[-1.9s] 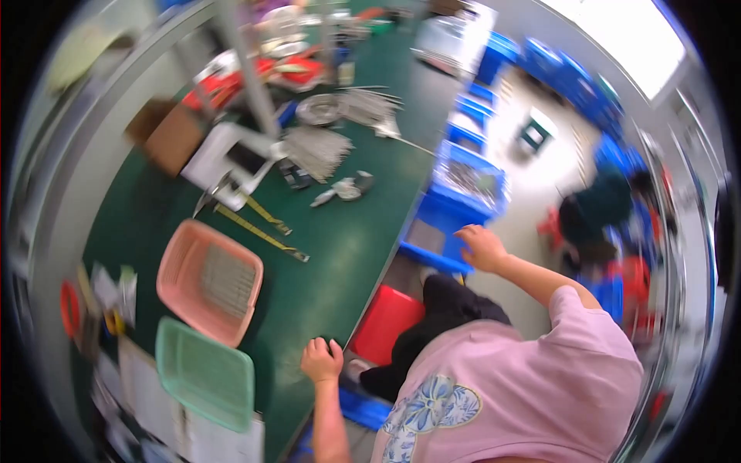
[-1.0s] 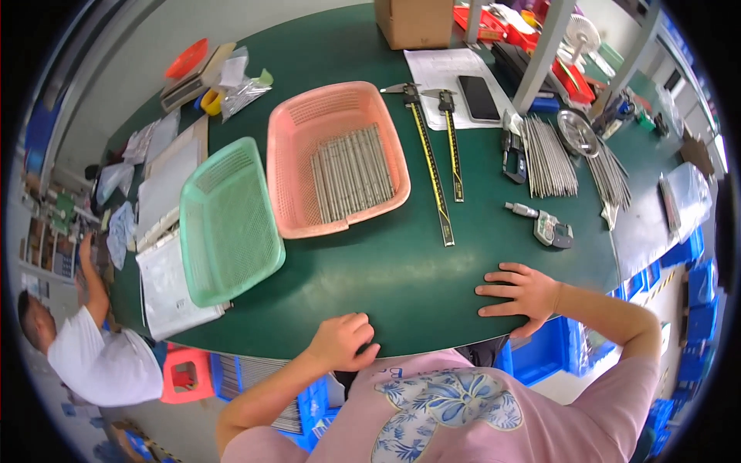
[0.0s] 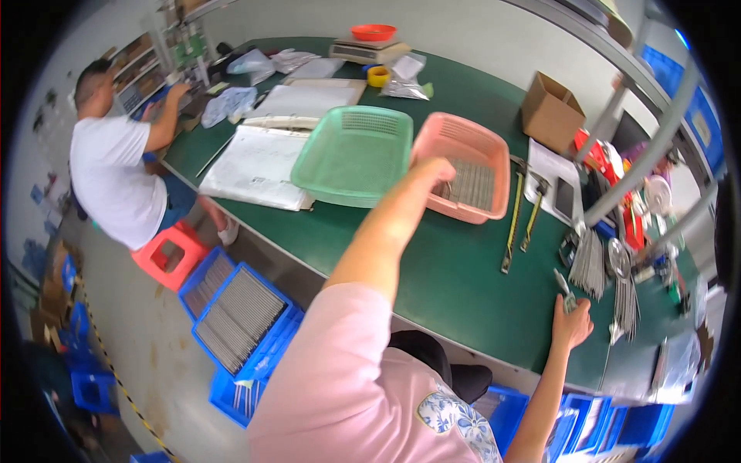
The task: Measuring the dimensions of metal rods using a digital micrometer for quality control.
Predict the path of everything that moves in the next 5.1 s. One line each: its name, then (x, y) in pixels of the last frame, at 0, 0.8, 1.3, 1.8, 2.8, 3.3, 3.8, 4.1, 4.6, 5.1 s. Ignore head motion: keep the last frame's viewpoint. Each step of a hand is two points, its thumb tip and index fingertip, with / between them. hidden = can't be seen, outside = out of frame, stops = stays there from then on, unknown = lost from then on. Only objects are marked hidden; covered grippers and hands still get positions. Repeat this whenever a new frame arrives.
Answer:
grey digital micrometer: (567, 297) (559, 284) (558, 319) (528, 308) (534, 308) (531, 310) (535, 311) (531, 311) stops
thin steel rod: (448, 189) (484, 267) (471, 262) (466, 270) (468, 273) (466, 272) (467, 272) (465, 270) (461, 299) (466, 265)
left hand: (458, 170)/(460, 155) (478, 295)/(488, 278) (483, 289)/(486, 288) (473, 288)/(477, 289) (471, 293)/(476, 290) (466, 304)/(470, 287) (465, 303)/(470, 286) (464, 299)/(470, 284) (422, 287)/(439, 296) (476, 298)/(477, 297)
right hand: (563, 298)/(579, 303) (547, 290)/(556, 288) (574, 329)/(566, 305) (546, 319)/(512, 309) (545, 315)/(504, 306) (541, 315)/(503, 303) (541, 313)/(503, 305) (540, 312)/(499, 301) (496, 306)/(500, 305) (512, 304)/(497, 302)

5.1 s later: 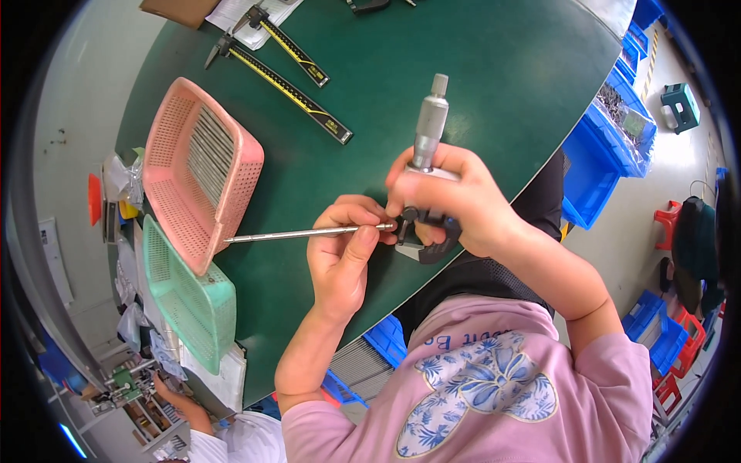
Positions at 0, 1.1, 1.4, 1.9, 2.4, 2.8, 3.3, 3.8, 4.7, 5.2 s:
grey digital micrometer: (427, 171) (433, 187) (438, 185) (437, 186) (445, 178) (459, 180) (462, 169) (451, 181) (425, 183) (435, 191)
thin steel rod: (310, 233) (322, 241) (321, 235) (325, 232) (329, 228) (202, 274) (202, 280) hidden hidden hidden
thin steel rod: hidden hidden hidden hidden hidden hidden hidden hidden (291, 204) (310, 236)
left hand: (372, 227)/(373, 218) (394, 254)/(394, 243) (388, 246)/(389, 238) unknown
right hand: (409, 172)/(398, 187) (449, 110)/(398, 188) (457, 109)/(400, 178) (455, 113)/(407, 184) (463, 103)/(412, 178) (470, 104)/(430, 156) (468, 98)/(430, 150) (464, 105)/(422, 164) (408, 208)/(403, 185) (434, 143)/(406, 184)

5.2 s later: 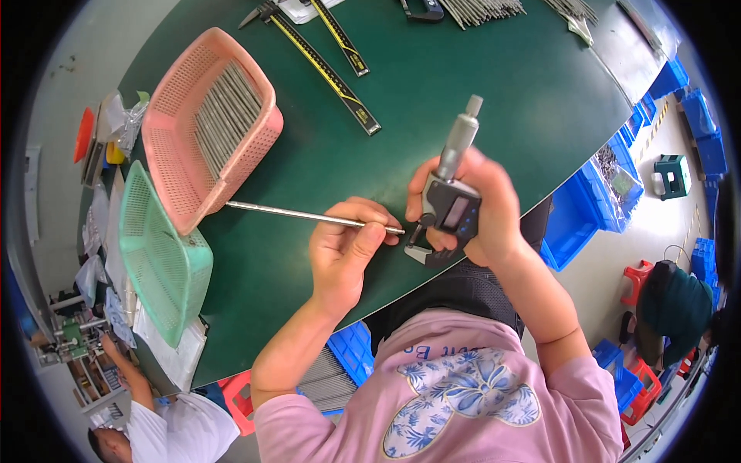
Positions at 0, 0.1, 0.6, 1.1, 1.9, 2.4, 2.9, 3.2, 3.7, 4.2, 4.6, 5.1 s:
grey digital micrometer: (448, 198) (457, 194) (464, 194) (461, 196) (456, 197) (463, 195) (452, 197) (456, 174) (416, 165) (457, 190) (461, 193) (464, 195)
thin steel rod: (315, 216) (320, 219) (332, 214) (332, 215) (333, 217) (335, 215) (329, 214) (380, 220) (381, 191) (347, 196) (334, 211) (339, 213)
left hand: (382, 227)/(385, 220) (384, 232)/(387, 224) (398, 237)/(398, 228) (399, 240)/(399, 231) (397, 252)/(393, 233) (397, 248)/(392, 231) (379, 245)/(379, 232) (339, 292)/(347, 280) (261, 244)/(272, 187) (364, 206)/(363, 191) (385, 233)/(381, 218) (391, 239)/(386, 223)
right hand: (459, 155)/(420, 186) (492, 132)/(428, 181) (493, 133)/(437, 179) (494, 133)/(432, 181) (489, 133)/(427, 187) (495, 133)/(432, 186) (483, 134)/(420, 186) (436, 175)/(421, 174) (387, 196)/(392, 183) (473, 143)/(423, 180) (489, 131)/(433, 180) (496, 130)/(434, 183)

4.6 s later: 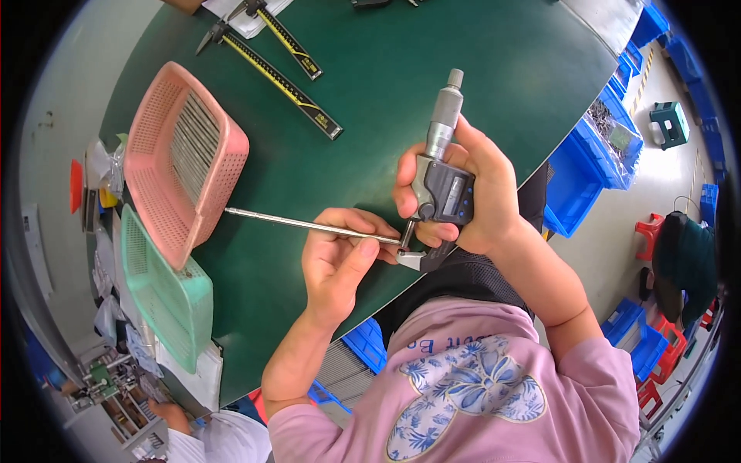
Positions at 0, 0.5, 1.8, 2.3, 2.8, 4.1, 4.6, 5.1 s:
grey digital micrometer: (441, 185) (444, 188) (442, 188) (459, 187) (452, 184) (445, 184) (446, 188) (438, 189)
thin steel rod: (313, 226) (318, 227) (319, 224) (135, 291) (200, 302) hidden hidden hidden
thin steel rod: hidden hidden hidden hidden hidden (292, 210) (316, 219) (318, 224)
left hand: (369, 239)/(364, 224) (376, 244)/(369, 228) (381, 248)/(363, 226) (176, 294)/(179, 284) (175, 265)/(178, 275) (322, 211)/(333, 200) (349, 226)/(359, 214) (377, 244)/(360, 222)
right hand: (462, 113)/(408, 177) (468, 111)/(409, 180) (466, 116)/(406, 182) (482, 114)/(430, 163) (474, 112)/(422, 164) (480, 111)/(415, 167) (477, 117)/(416, 173) (470, 117)/(404, 178)

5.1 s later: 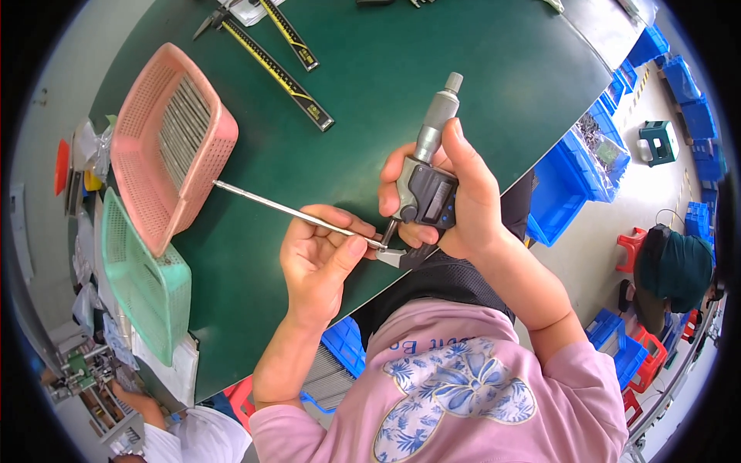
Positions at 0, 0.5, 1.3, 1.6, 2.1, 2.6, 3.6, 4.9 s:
grey digital micrometer: (425, 186) (429, 187) (426, 186) (424, 174) (420, 172) (431, 180) stops
thin steel rod: (300, 215) (299, 217) (295, 180) (346, 262) (292, 206) (293, 208) (297, 212) (302, 210)
left hand: (359, 239)/(343, 216) (355, 238)/(342, 217) (316, 268)/(327, 236) (308, 332)/(329, 291) (342, 225)/(335, 188) (330, 214)/(335, 205) (345, 227)/(345, 216) (364, 240)/(345, 215)
right hand: (461, 117)/(391, 174) (467, 113)/(396, 180) (453, 125)/(392, 173) (400, 181)/(395, 167) (391, 183)/(393, 161) (465, 113)/(399, 162) stops

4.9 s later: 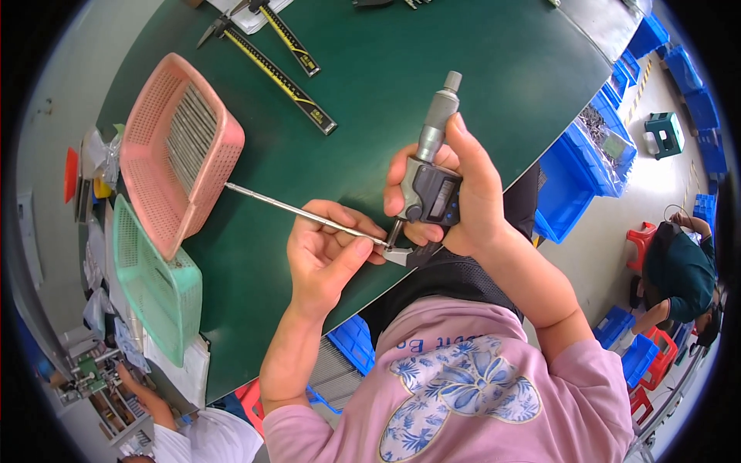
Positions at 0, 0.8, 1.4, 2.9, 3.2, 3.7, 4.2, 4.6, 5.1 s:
grey digital micrometer: (428, 185) (438, 180) (410, 192) (403, 190) (403, 188) (403, 194) (426, 180) (427, 189) (420, 190)
thin steel rod: (306, 214) (170, 293) hidden hidden hidden hidden hidden hidden hidden
thin steel rod: hidden hidden hidden (291, 227) (292, 222) (291, 227) (303, 215) (306, 220) (303, 221)
left hand: (366, 241)/(348, 217) (161, 294)/(169, 293) (196, 173)/(199, 192) (345, 242)/(323, 226) (352, 242)/(327, 223) (346, 247)/(324, 231) (361, 235)/(341, 216) (368, 242)/(348, 220) (368, 248)/(346, 221)
right hand: (461, 110)/(398, 179) (460, 105)/(410, 155) (427, 136)/(381, 179) (430, 130)/(367, 182) (428, 129)/(366, 180) (429, 134)/(366, 186) (458, 111)/(394, 163) (456, 121)/(394, 175) (451, 119)/(388, 183)

